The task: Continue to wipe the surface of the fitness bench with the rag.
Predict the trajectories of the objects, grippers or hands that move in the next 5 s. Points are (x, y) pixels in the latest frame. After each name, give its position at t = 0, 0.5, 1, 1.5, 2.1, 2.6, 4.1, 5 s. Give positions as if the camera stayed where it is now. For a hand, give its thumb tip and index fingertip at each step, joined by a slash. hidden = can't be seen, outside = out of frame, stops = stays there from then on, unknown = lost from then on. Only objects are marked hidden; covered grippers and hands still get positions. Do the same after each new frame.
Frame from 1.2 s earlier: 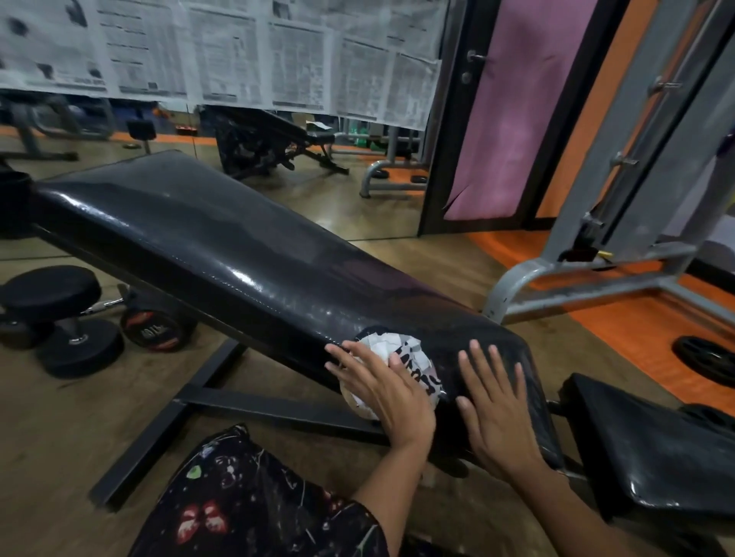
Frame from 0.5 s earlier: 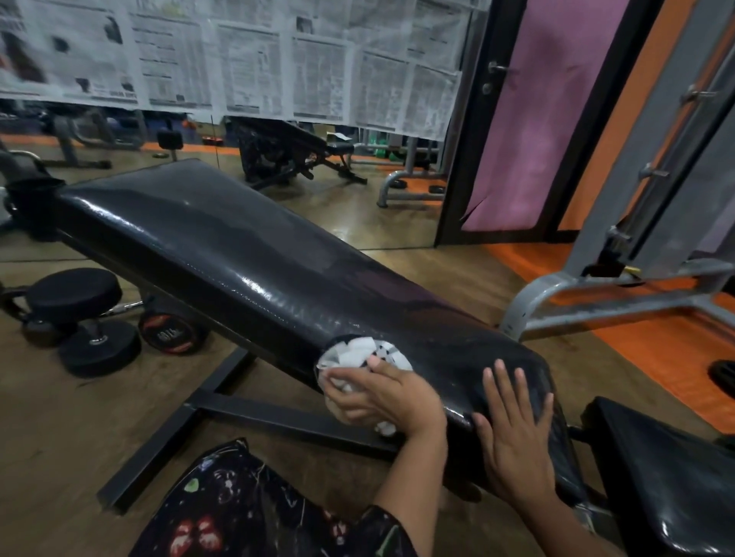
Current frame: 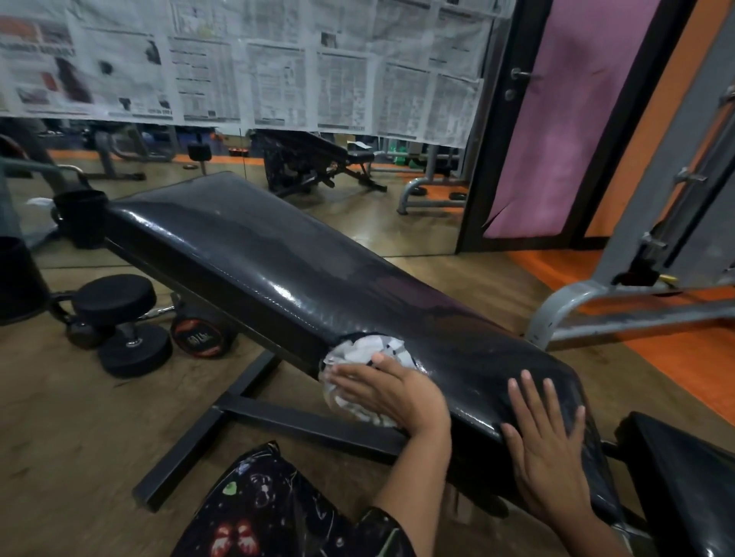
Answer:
white rag with black pattern: (367, 377) (307, 336) (264, 313) (231, 300) (221, 283) (220, 281) (154, 204) (442, 442)
left hand: (371, 358)/(333, 368) (304, 321)/(271, 325) (262, 297)/(234, 300) (227, 283)/(197, 282) (223, 269)/(187, 264) (220, 266)/(185, 259) (141, 189)/(127, 172) (453, 442)/(433, 424)
right hand: (510, 419)/(512, 380) (510, 419)/(511, 380) (477, 394)/(468, 356) (371, 355)/(367, 319) (347, 352)/(340, 313) (306, 314)/(297, 277) (316, 310)/(307, 274) (455, 423)/(443, 413)

